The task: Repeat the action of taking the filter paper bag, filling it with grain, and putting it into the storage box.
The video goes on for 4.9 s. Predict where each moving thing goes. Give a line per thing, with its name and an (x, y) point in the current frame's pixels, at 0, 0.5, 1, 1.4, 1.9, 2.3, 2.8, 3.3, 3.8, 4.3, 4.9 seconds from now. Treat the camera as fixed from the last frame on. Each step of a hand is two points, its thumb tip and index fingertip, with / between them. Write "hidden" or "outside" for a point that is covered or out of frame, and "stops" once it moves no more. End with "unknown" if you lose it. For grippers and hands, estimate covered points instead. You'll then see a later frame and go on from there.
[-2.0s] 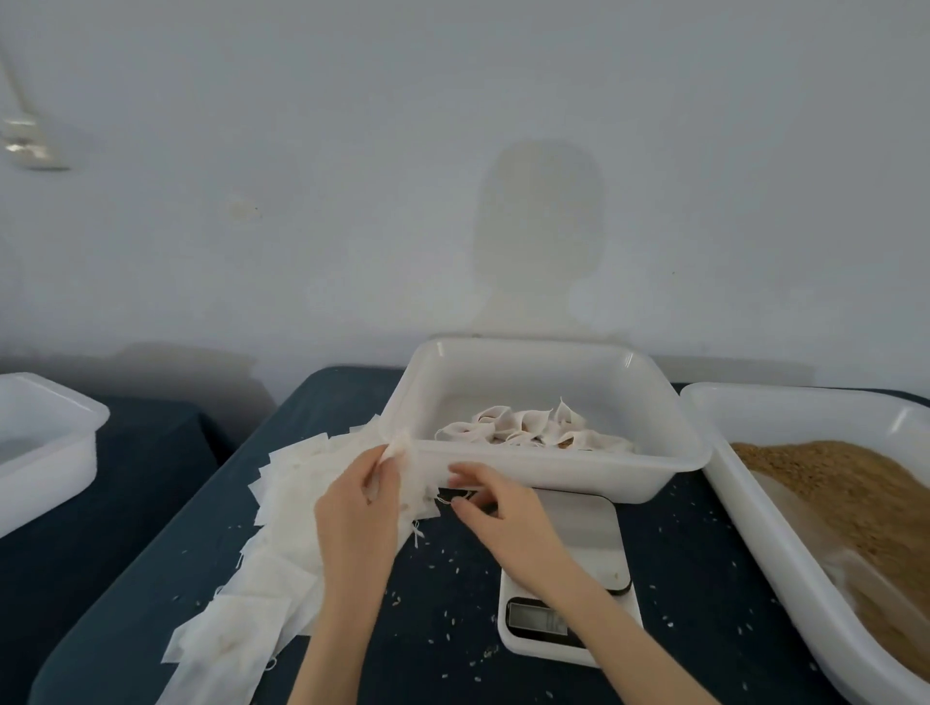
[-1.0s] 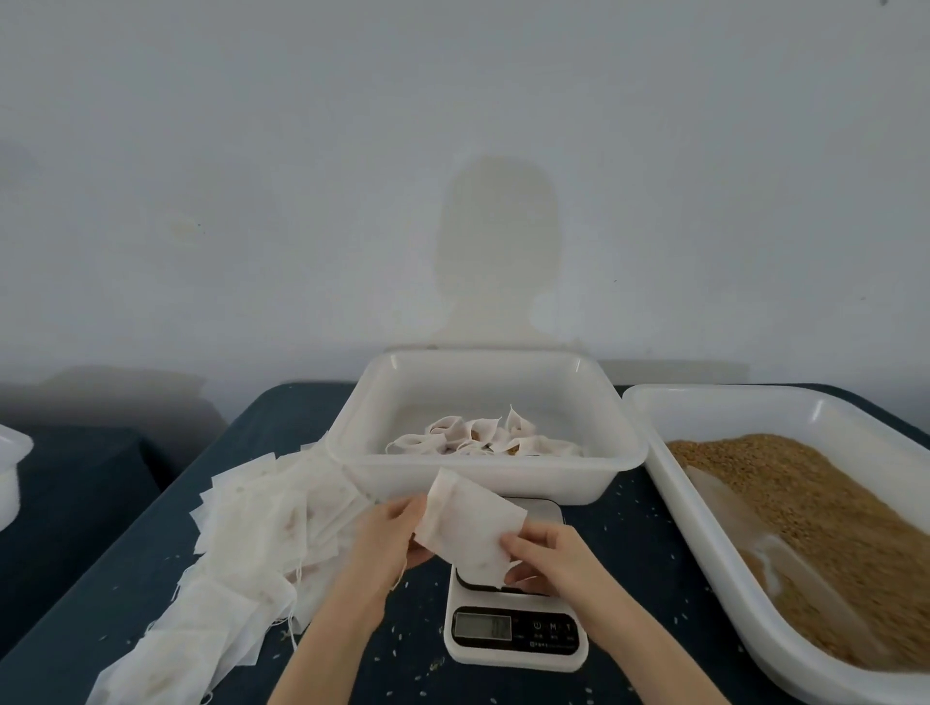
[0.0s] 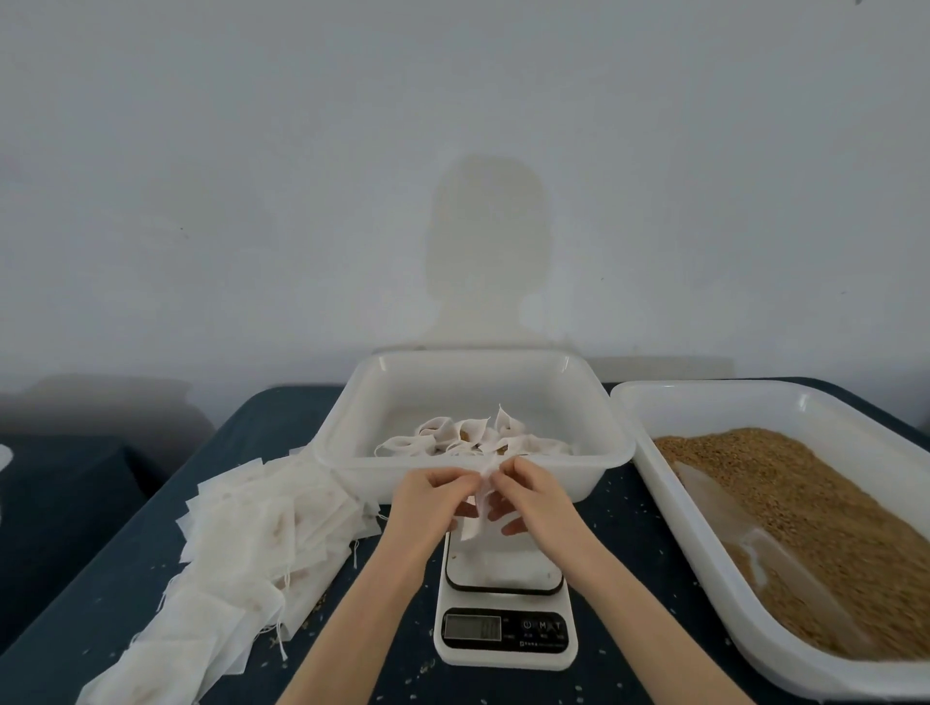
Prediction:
white filter paper bag: (487, 516) (482, 527) (486, 510) (491, 515) (503, 508) (540, 502) (551, 517) (550, 522) (538, 517) (495, 504) (479, 505)
clear plastic scoop: (738, 531) (738, 531) (738, 531) (738, 531) (738, 531) (741, 528) (803, 498) (729, 468) (705, 442) (600, 494) (575, 503)
left hand: (480, 478)/(496, 484) (471, 477)/(478, 485) (518, 515)/(503, 465) (511, 539)/(497, 508) (518, 531)/(501, 515) (558, 527)/(548, 508) (568, 537)/(561, 515) (563, 546)/(567, 514) (554, 537)/(547, 516) (513, 523)/(500, 496) (492, 526)/(480, 493)
right hand: (489, 470)/(487, 488) (519, 497)/(481, 492) (502, 520)/(500, 528) (504, 516)/(522, 535) (617, 453)/(613, 461) (752, 567)/(784, 565) (817, 491)/(855, 500) (754, 497)/(765, 497) (754, 477)/(748, 463) (660, 514)/(656, 496) (635, 519)/(628, 499)

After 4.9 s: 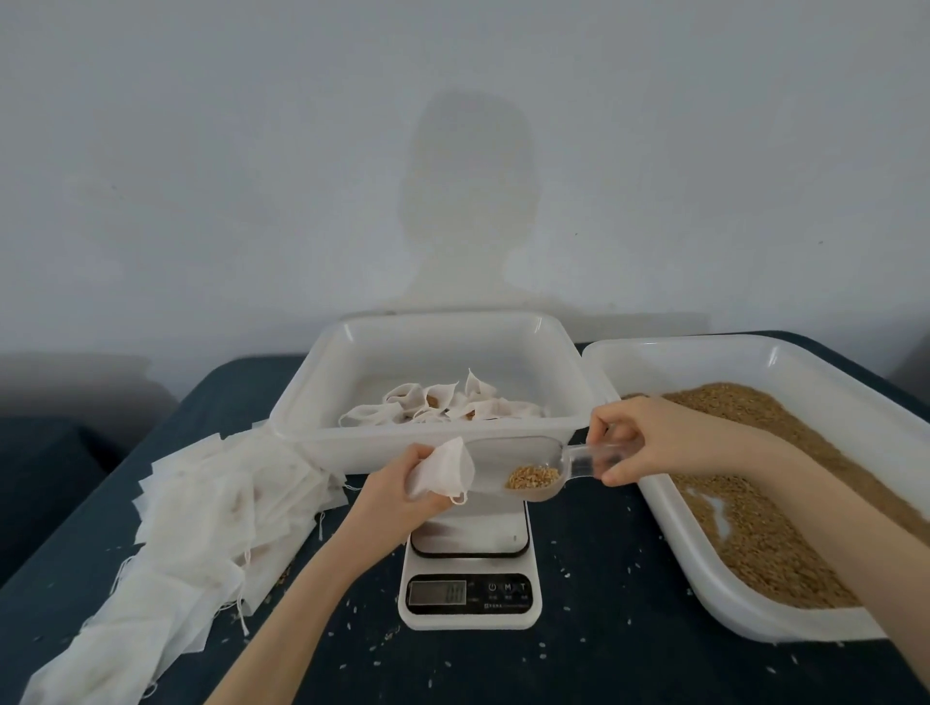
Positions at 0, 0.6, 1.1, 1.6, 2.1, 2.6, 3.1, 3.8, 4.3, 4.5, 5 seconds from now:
white filter paper bag: (443, 472) (448, 483) (466, 480) (491, 455) (483, 449) (501, 459) (516, 452) (519, 453) (587, 435) (595, 442) (562, 446)
clear plastic scoop: (538, 467) (525, 480) (527, 459) (532, 411) (559, 406) (457, 406) (478, 351) (651, 367) (781, 448) (767, 439) (739, 407)
left hand: (457, 493)/(444, 460) (479, 509)/(458, 442) (503, 501)/(470, 468) (532, 459)/(495, 439) (523, 451)/(494, 443) (545, 476)/(509, 452) (543, 493)/(521, 438) (529, 494)/(528, 458) (594, 469)/(593, 432) (601, 474)/(606, 438) (567, 479)/(571, 444)
right hand: (599, 481)/(593, 461) (586, 491)/(579, 470) (576, 439)/(552, 417) (564, 330)/(533, 338) (621, 411)/(625, 418) (501, 458)/(518, 447) (518, 425)/(534, 418) (676, 396)/(702, 397) (812, 438)/(841, 444) (791, 434)/(810, 443) (759, 408)/(772, 425)

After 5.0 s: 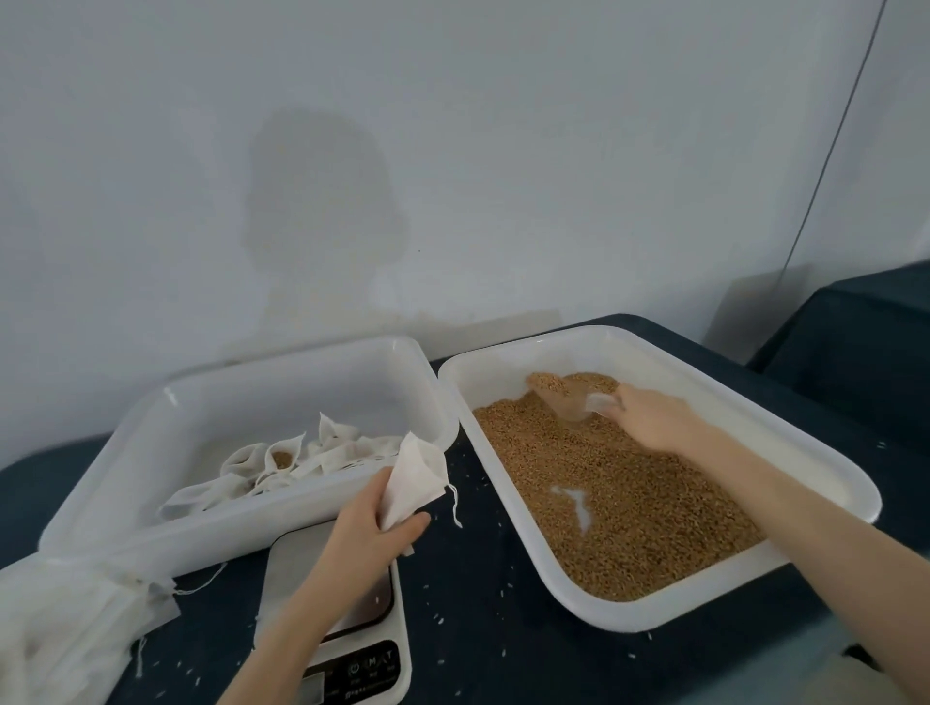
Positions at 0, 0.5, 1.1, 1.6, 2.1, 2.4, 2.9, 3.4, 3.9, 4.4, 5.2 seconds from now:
white filter paper bag: (413, 481) (377, 497) (350, 525) (354, 530) (360, 530) (369, 524) (363, 524) (375, 530) (380, 531) (378, 536) (339, 521)
clear plastic scoop: (574, 400) (518, 428) (448, 490) (441, 506) (431, 491) (424, 476) (427, 473) (432, 465) (437, 453) (435, 457) (435, 462)
left hand: (423, 515)/(421, 477) (394, 528)/(385, 499) (373, 552)/(366, 494) (384, 556)/(367, 492) (400, 546)/(375, 501) (412, 536)/(395, 491) (413, 536)/(397, 490) (414, 531)/(409, 501) (420, 526)/(417, 496) (412, 525)/(415, 496) (372, 508)/(376, 475)
right hand: (592, 396)/(607, 408) (581, 441)/(559, 429) (528, 484)/(495, 454) (516, 495)/(484, 479) (497, 465)/(468, 450) (482, 433)/(450, 429) (495, 427)/(468, 426) (486, 408)/(465, 407) (483, 386)/(471, 386) (479, 388)/(472, 388) (515, 444)/(482, 439)

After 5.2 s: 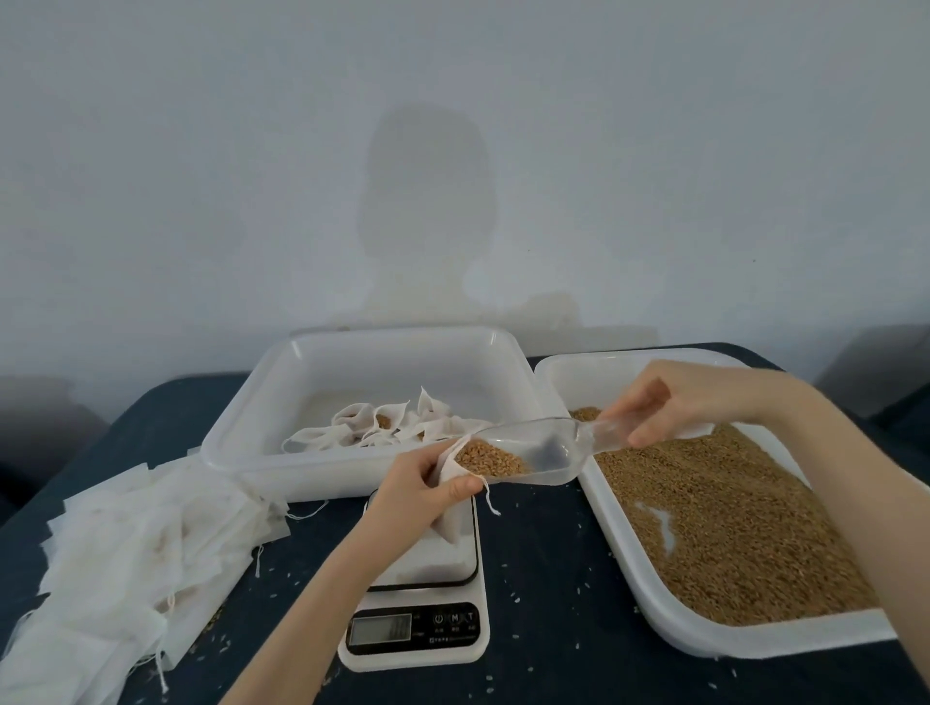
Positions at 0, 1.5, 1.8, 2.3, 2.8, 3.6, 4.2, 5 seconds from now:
white filter paper bag: (455, 483) (427, 520) (413, 523) (409, 541) (404, 547) (392, 545) (393, 384) hidden
clear plastic scoop: (545, 449) (688, 489) (682, 489) (665, 492) stops
left hand: (488, 477)/(489, 449) (429, 498)/(442, 500) (406, 524)/(416, 491) (363, 534)/(365, 497) (327, 514)/(327, 498) (333, 524)/(338, 511) (340, 528)/(344, 512) (318, 550)/(332, 534)
right hand: (626, 448)/(591, 437) (703, 521)/(701, 512) (710, 497)/(723, 480) (450, 524)/(438, 507) (441, 558)/(424, 534) (384, 552)/(375, 549) (407, 362)/(397, 366) (328, 479)/(287, 475)

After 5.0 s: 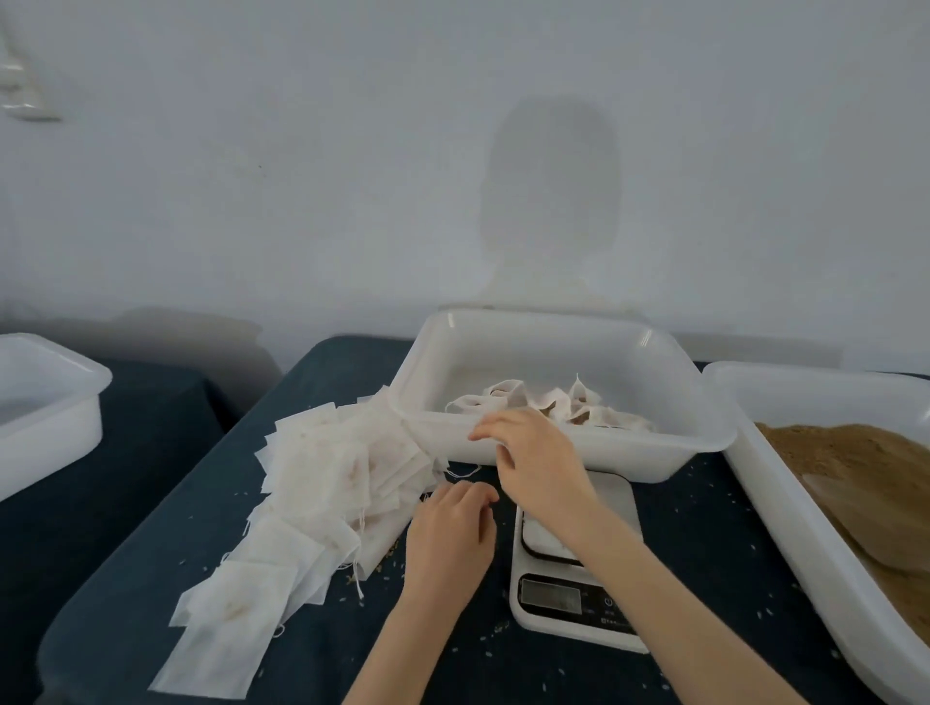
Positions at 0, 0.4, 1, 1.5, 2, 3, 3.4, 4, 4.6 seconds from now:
clear plastic scoop: (882, 531) (882, 531) (882, 531) (882, 531) (882, 531) (882, 531) (882, 531) (893, 528) (906, 518)
white filter paper bag: hidden (327, 468) (442, 470) (531, 483) (561, 502) (599, 497) (640, 492) (652, 465) (649, 461)
left hand: (487, 509)/(500, 497) (335, 507)/(349, 477) (427, 480)/(432, 470) (529, 538)/(528, 495) (598, 566)/(564, 436) (622, 533)/(632, 466) (660, 528)/(656, 484) (674, 502)/(660, 450) (663, 492)/(660, 458)
right hand: (505, 445)/(469, 434) (459, 520)/(423, 506) (449, 465)/(426, 497) (533, 484)/(523, 498) (549, 479)/(562, 501) (604, 498)/(584, 487) (659, 479)/(681, 510) (893, 521)/(894, 497) outside/(918, 532)

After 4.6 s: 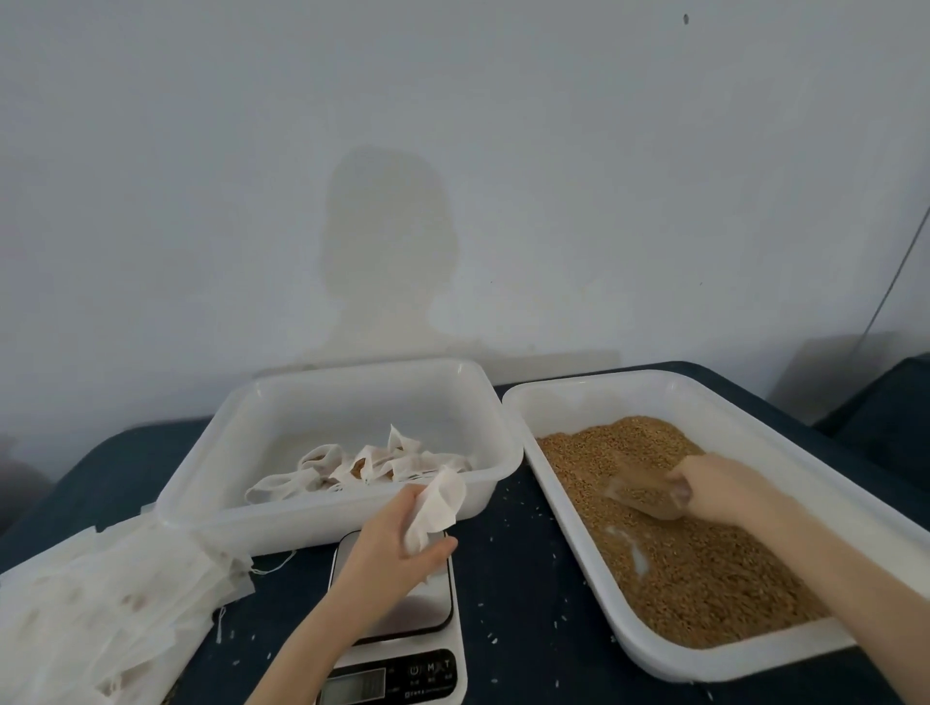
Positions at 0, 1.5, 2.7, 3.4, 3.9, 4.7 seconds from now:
clear plastic scoop: (654, 494) (670, 464) (542, 489) (515, 514) (503, 508) (486, 457)
white filter paper bag: (436, 509) (461, 508) (431, 508) (434, 526) (437, 532) (444, 509)
left hand: (451, 537)/(445, 503) (476, 539)/(476, 511) (450, 528)/(433, 493) (456, 556)/(443, 489) (467, 558)/(452, 488) (473, 519)/(430, 461)
right hand: (680, 492)/(664, 504) (701, 471)/(693, 469) (590, 506)/(548, 470) (556, 522)/(514, 494) (546, 503)/(503, 484) (517, 399)/(480, 407)

